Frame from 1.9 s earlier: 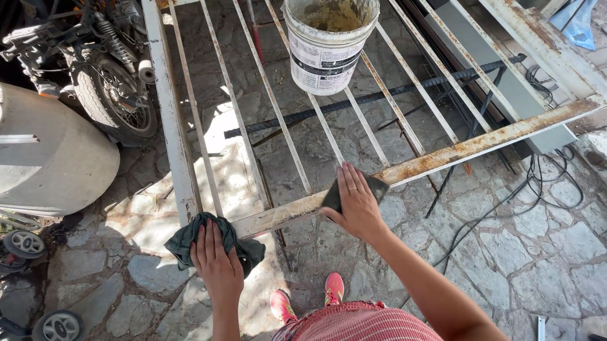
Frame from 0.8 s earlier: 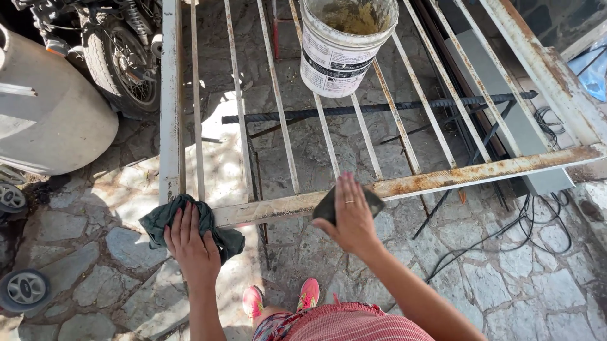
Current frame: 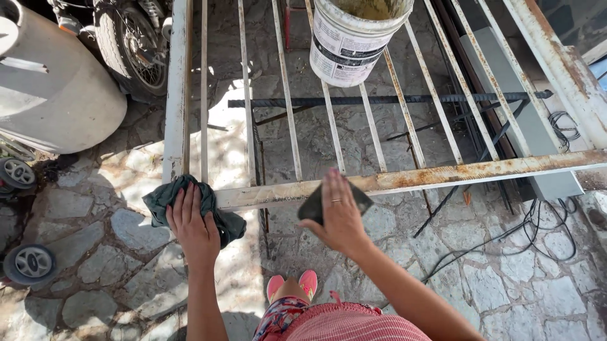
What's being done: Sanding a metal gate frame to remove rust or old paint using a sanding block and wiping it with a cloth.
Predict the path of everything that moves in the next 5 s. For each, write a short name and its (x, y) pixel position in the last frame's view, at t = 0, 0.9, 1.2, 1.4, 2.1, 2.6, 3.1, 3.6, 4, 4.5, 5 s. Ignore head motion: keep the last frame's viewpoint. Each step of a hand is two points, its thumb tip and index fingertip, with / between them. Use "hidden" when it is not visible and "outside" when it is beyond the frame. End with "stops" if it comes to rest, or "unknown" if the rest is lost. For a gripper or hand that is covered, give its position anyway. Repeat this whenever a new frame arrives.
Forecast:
dark sandpaper sheet: (335, 206) (354, 186) (328, 197) (342, 178) (331, 194) (355, 182) (346, 172) (309, 174) (313, 174) (325, 178) (338, 175)
right hand: (297, 220)/(329, 174) (314, 178)/(354, 155) (290, 199)/(330, 167) (301, 165)/(343, 151) (301, 181)/(340, 161) (323, 161)/(365, 153) (313, 154)/(353, 145) (269, 159)/(313, 147) (272, 158)/(316, 145) (288, 160)/(329, 144) (307, 157)/(347, 145)

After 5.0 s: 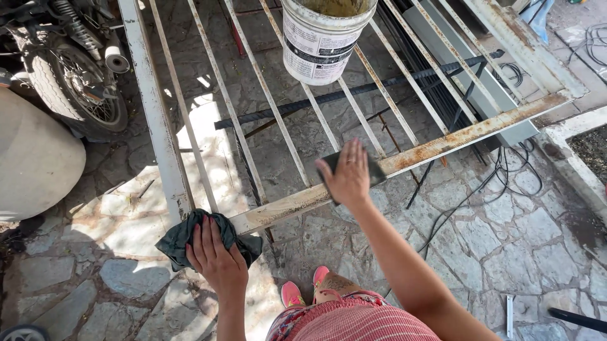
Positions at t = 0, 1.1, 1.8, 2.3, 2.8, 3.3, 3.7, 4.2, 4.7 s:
dark sandpaper sheet: (350, 173) (398, 177) (356, 185) (357, 191) (359, 186) (341, 186) (342, 195) (338, 205) (358, 189)
right hand: (317, 164)/(349, 142) (365, 170)/(388, 142) (324, 196)/(346, 153) (324, 214)/(342, 164) (320, 203)/(340, 159) (305, 202)/(331, 160) (309, 218)/(333, 170) (306, 228)/(325, 174) (316, 209)/(341, 162)

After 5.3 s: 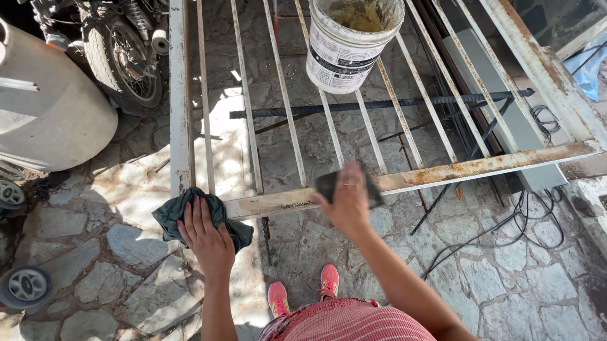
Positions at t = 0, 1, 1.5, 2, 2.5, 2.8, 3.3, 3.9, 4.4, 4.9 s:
dark sandpaper sheet: (348, 189) (340, 186) (333, 183) (337, 189) (343, 184) (368, 193) (380, 192) (383, 190) (372, 189) (307, 203)
right hand: (305, 199)/(342, 167) (297, 192)/(333, 160) (291, 187)/(326, 160) (294, 194)/(333, 167) (298, 187)/(337, 164) (331, 191)/(366, 163) (341, 185)/(378, 165) (342, 185)/(378, 165) (336, 181)/(366, 165) (275, 207)/(300, 180)

